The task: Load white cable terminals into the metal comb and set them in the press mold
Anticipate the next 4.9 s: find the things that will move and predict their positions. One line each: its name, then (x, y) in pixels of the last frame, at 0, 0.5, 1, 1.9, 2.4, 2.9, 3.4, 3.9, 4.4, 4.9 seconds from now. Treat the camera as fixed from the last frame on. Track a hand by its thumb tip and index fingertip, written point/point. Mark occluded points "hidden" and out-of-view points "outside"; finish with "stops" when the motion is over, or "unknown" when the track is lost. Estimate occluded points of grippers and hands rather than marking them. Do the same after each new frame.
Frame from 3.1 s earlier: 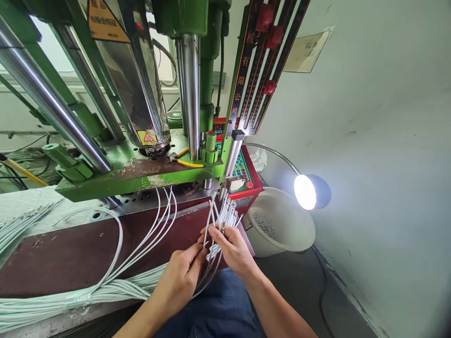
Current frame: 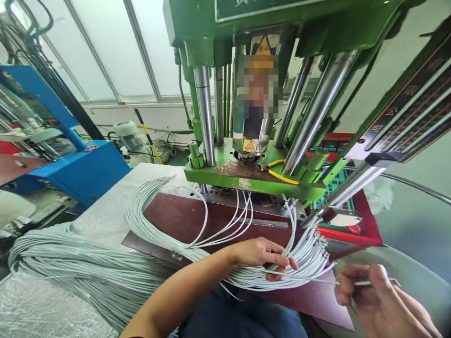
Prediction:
small bunch of white cables: (288, 250) (272, 234) (288, 239) (324, 287) (311, 277) (310, 280) (306, 282) (303, 297) (271, 268) (276, 268)
left hand: (295, 269)/(297, 274) (278, 246)/(284, 254) (299, 255)/(296, 266) (328, 286)/(331, 316) (321, 276)/(320, 289) (325, 284)/(316, 294) (322, 285)/(315, 295) (308, 281)/(312, 302) (278, 258)/(277, 260) (286, 257)/(277, 257)

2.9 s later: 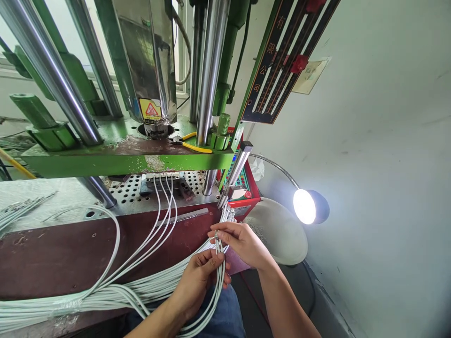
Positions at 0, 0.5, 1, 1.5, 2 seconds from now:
small bunch of white cables: (220, 256) (219, 259) (216, 276) (191, 264) (195, 261)
left hand: (227, 255)/(226, 265) (227, 256)/(225, 266) (217, 260)/(223, 274) (195, 252)/(197, 252) (199, 248)/(197, 248)
right hand: (216, 234)/(209, 231) (216, 238)/(216, 236) (202, 263)/(191, 255) (184, 223)/(182, 216) (206, 223)/(207, 221)

